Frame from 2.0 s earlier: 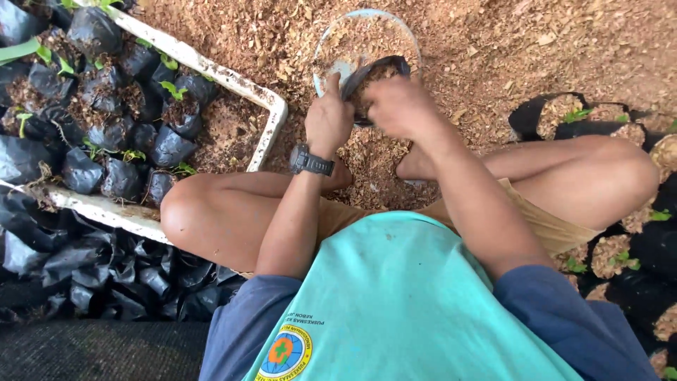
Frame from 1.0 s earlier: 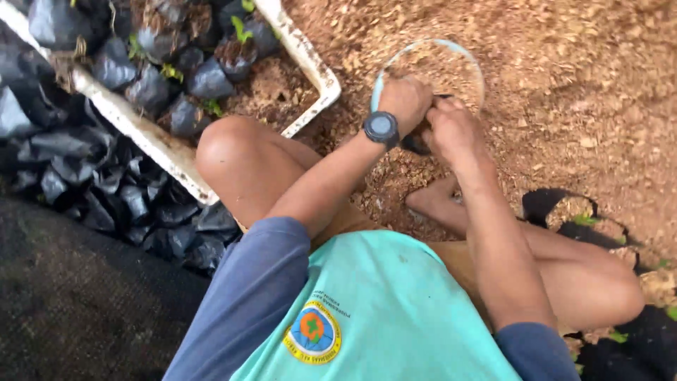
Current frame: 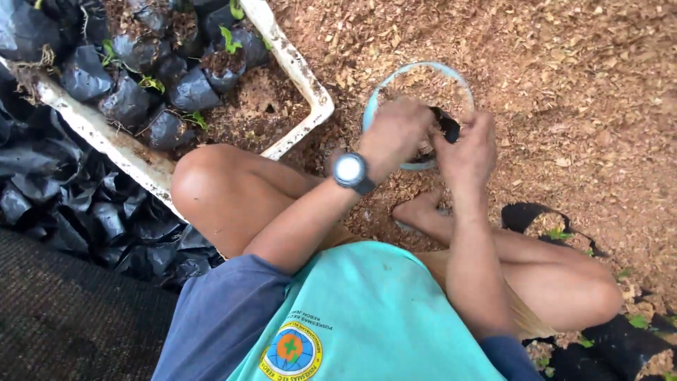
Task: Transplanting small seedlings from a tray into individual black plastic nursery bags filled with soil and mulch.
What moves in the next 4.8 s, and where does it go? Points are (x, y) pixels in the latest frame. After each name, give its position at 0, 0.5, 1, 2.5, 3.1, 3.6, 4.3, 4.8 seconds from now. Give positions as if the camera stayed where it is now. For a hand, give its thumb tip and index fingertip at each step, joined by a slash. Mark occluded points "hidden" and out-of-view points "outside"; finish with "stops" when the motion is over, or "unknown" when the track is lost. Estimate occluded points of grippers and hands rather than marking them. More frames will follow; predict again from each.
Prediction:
large black nursery bag: (439, 129) (403, 137) (398, 130) (407, 133) stops
green seedling with root ball: (225, 54) (225, 54) (225, 54) (397, 22) hidden hidden (338, 88) (303, 85)
small black seedling bag: (223, 72) (223, 72) (223, 72) (407, 78) (378, 101) (374, 101) (403, 93) outside
left hand: (426, 121)/(424, 120) (423, 144)/(416, 151) (405, 160)/(395, 164) (415, 91)/(399, 81) (396, 121)/(391, 89) (380, 109)/(391, 98) (324, 77)/(344, 72) (278, 73)/(294, 66)
right hand: (431, 133)/(463, 120) (442, 158)/(443, 150) (415, 145)/(411, 145) (410, 128)/(420, 88) (409, 127)/(409, 101) (403, 123)/(402, 103) (460, 119)/(466, 107) outside

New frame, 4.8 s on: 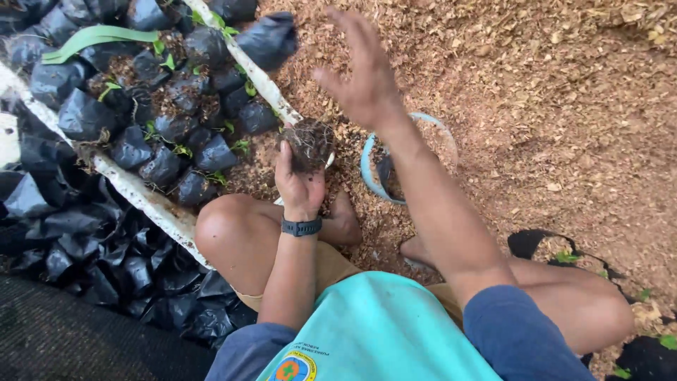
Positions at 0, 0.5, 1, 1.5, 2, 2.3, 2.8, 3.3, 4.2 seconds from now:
large black nursery bag: (389, 177) (389, 177) (389, 177) (389, 177) (389, 177) (389, 177) (389, 177) (389, 177) (404, 169)
green seedling with root ball: (307, 146) (431, 159) (458, 192) (453, 179) (463, 200) (435, 205) (360, 204) (441, 162) (410, 164)
small black seedling bag: (267, 42) (238, 25) stops
left hand: (283, 145)/(296, 138) (439, 201)/(444, 185) (512, 211)/(511, 185) (479, 184)/(483, 172) (511, 226)/(519, 193) (478, 211)/(481, 191) (386, 202)/(384, 187) (437, 182)/(427, 128) (386, 164)/(393, 143)
right hand: (314, 67)/(330, 10) (463, 149)/(437, 136) (496, 188)/(481, 168) (502, 186)/(507, 165) (488, 185)/(476, 178) (458, 181)/(448, 178) (371, 187)/(370, 191) (426, 187)/(448, 141) (412, 186)/(418, 153)

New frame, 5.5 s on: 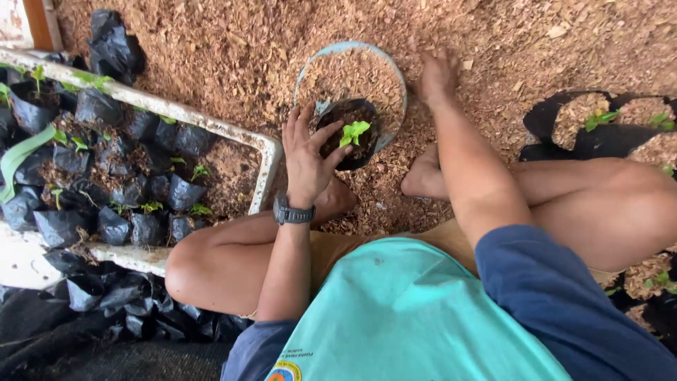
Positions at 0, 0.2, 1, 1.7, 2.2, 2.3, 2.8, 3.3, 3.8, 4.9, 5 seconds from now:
large black nursery bag: (349, 132) (348, 134) (330, 145) (342, 145) (348, 136) (348, 137) (345, 148) (346, 146) (342, 150) (348, 148) (344, 156)
left hand: (351, 148)/(341, 123) (353, 148)/(342, 123) (354, 153)/(334, 134) (355, 154)/(340, 123) (352, 147)/(343, 131) (347, 149)/(343, 126) (342, 146)/(341, 122) (339, 147)/(336, 126) (345, 153)/(342, 129) (331, 118)/(336, 113) (329, 126)/(337, 117)
right hand: (429, 71)/(420, 52) (418, 80)/(439, 51) (376, 129)/(349, 98) (437, 95)/(435, 63) (417, 119)/(422, 92) (395, 135)/(394, 111) (363, 167)/(352, 157) (353, 181)/(349, 165) (369, 150)/(355, 126) (360, 161)/(360, 146) (366, 159)/(354, 127)

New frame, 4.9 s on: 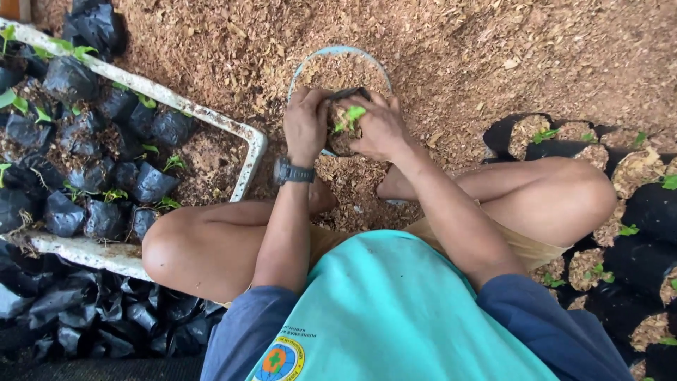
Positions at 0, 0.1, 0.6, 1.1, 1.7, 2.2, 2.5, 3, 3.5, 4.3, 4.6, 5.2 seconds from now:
left hand: (327, 102)/(332, 97) (328, 105)/(337, 96) (339, 128)/(336, 112) (314, 125)/(302, 94) (340, 125)/(340, 114) (325, 129)/(317, 100) (320, 126)/(315, 101) (322, 125)/(320, 102) (356, 132)/(344, 100) (332, 108)/(317, 80) (327, 87)/(328, 87) (340, 151)/(347, 168)
right hand: (353, 141)/(354, 128) (359, 139)/(351, 108) (376, 153)/(365, 143) (407, 138)/(411, 120) (370, 133)/(376, 110) (358, 144)/(360, 134) (345, 150)/(335, 137) (350, 155)/(341, 135) (371, 127)/(368, 115) (377, 102)/(350, 103) (377, 102)/(339, 95) (368, 158)/(354, 147)

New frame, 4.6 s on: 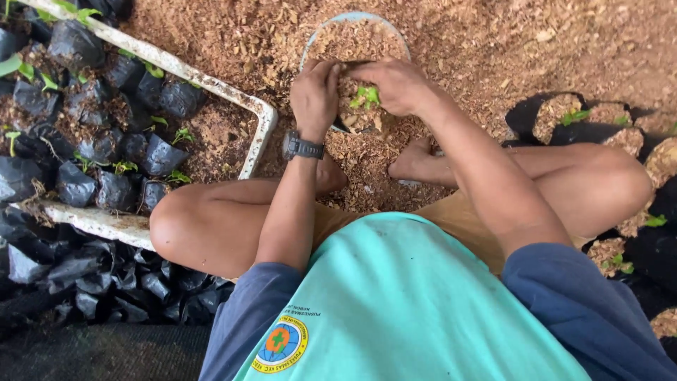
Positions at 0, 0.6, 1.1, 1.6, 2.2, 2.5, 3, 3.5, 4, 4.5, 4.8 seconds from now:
large black nursery bag: (360, 98) (347, 99) (339, 99) (345, 104) (341, 105) (341, 104) (343, 106) (337, 105) (341, 97) stops
left hand: (335, 65)/(336, 64) (347, 134)/(354, 151) (326, 111)/(312, 120) (325, 127)/(309, 103) (320, 77)/(324, 75) (317, 73)/(317, 78) (324, 105)/(321, 74) (323, 129)/(300, 102) (318, 109)/(323, 86) (347, 123)/(337, 91) (337, 124)/(344, 90)
right hand: (388, 82)/(348, 74) (377, 142)/(362, 130) (359, 115)/(364, 115) (359, 134)/(355, 132) (360, 99)/(330, 90) (366, 107)/(346, 84) (353, 128)/(342, 93) (354, 119)/(337, 79) (373, 104)/(360, 71) (415, 62)/(409, 49) (410, 83)/(422, 53)

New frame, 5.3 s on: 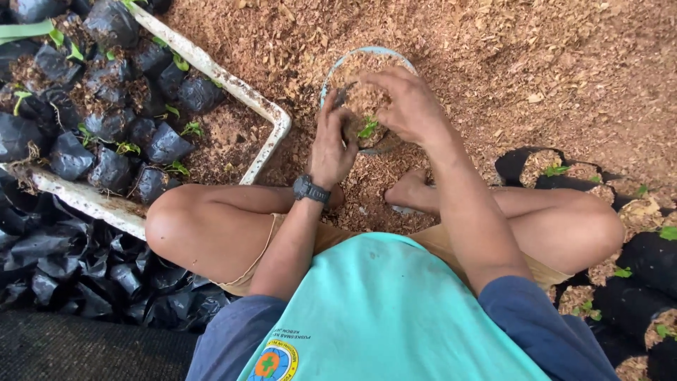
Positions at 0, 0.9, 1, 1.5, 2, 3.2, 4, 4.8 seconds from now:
left hand: (349, 128)/(349, 112) (352, 111)/(356, 89) (345, 115)/(347, 92) (371, 133)/(355, 86) (350, 130)/(356, 116) (353, 147)/(330, 98) (337, 140)/(332, 110) (352, 111)/(332, 102)
right hand: (385, 109)/(363, 74) (411, 121)/(390, 99) (441, 113)/(429, 87) (424, 152)/(435, 140) (385, 150)/(377, 119) (370, 146)/(349, 96) (364, 143)/(370, 97) (377, 155)/(361, 115)

